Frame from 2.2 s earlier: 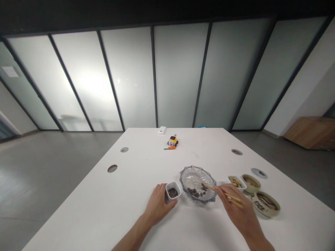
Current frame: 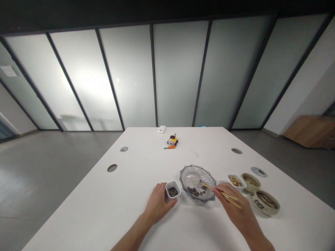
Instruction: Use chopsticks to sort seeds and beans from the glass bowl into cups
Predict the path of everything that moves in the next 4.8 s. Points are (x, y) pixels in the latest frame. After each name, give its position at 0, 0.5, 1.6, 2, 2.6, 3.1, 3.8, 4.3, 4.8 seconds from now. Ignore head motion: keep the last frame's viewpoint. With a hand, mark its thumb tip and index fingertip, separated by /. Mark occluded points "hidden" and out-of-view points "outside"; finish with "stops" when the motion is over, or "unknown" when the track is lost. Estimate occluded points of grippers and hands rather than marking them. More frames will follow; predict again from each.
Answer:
pair of wooden chopsticks: (220, 193) (218, 193) (216, 193) (217, 192) (217, 192) (216, 196) (225, 193) (225, 194) (214, 197)
right hand: (214, 190)/(213, 194) (214, 191)/(212, 193) (210, 191)/(207, 191) (211, 190)/(208, 190) (210, 189)/(207, 191) (212, 192)/(209, 196) (220, 189)/(220, 192) (218, 190)/(216, 193) (212, 192)/(208, 198)

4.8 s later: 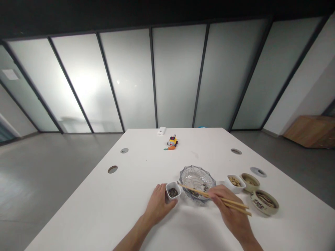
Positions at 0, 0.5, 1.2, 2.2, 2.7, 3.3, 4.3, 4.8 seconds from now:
pair of wooden chopsticks: (214, 197) (225, 192) (225, 193) (225, 192) (224, 192) (222, 193) (220, 192) (219, 192)
right hand: (211, 192)/(208, 198) (220, 188)/(219, 191) (219, 189)/(218, 194) (220, 188)/(220, 192) (219, 189)/(218, 193) (216, 188)/(214, 192) (215, 190)/(213, 192) (213, 189)/(211, 193)

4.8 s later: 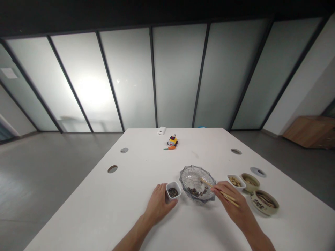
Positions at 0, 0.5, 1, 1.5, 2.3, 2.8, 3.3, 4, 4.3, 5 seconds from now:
pair of wooden chopsticks: (219, 192) (222, 192) (222, 193) (224, 193) (220, 196) (222, 196) (213, 195) (209, 194) stops
right hand: (213, 189)/(211, 193) (217, 189)/(216, 193) (217, 188)/(215, 193) (220, 188)/(220, 195) (219, 188)/(214, 193) (218, 190)/(214, 195) (211, 191)/(207, 196) (204, 191)/(202, 196) stops

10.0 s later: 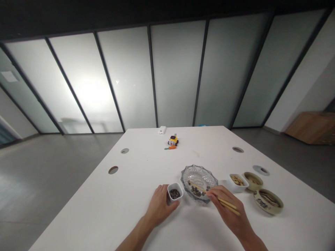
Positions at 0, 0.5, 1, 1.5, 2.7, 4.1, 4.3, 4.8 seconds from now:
pair of wooden chopsticks: (213, 196) (212, 197) (217, 197) (211, 194) (220, 196) (223, 197) stops
right hand: (210, 193)/(207, 197) (207, 194)/(204, 198) (215, 190)/(211, 197) (207, 191)/(206, 196) (214, 190)/(214, 197) (220, 191)/(215, 196) (221, 191)/(215, 196) (214, 192)/(213, 200)

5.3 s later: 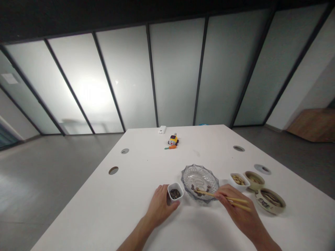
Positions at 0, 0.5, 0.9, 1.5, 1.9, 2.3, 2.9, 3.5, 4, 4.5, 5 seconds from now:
pair of wooden chopsticks: (222, 198) (224, 197) (222, 200) (216, 199) (216, 199) (216, 199) (217, 198) (216, 198) (220, 199) (222, 198) (219, 199)
right hand: (216, 192)/(215, 200) (220, 193)/(216, 197) (218, 194)/(213, 198) (208, 196)/(208, 205) (209, 196)/(209, 203) (207, 196)/(207, 203) (210, 195)/(211, 202) (209, 196)/(209, 202) (213, 194)/(213, 202) (215, 191)/(212, 193) (211, 196)/(208, 196)

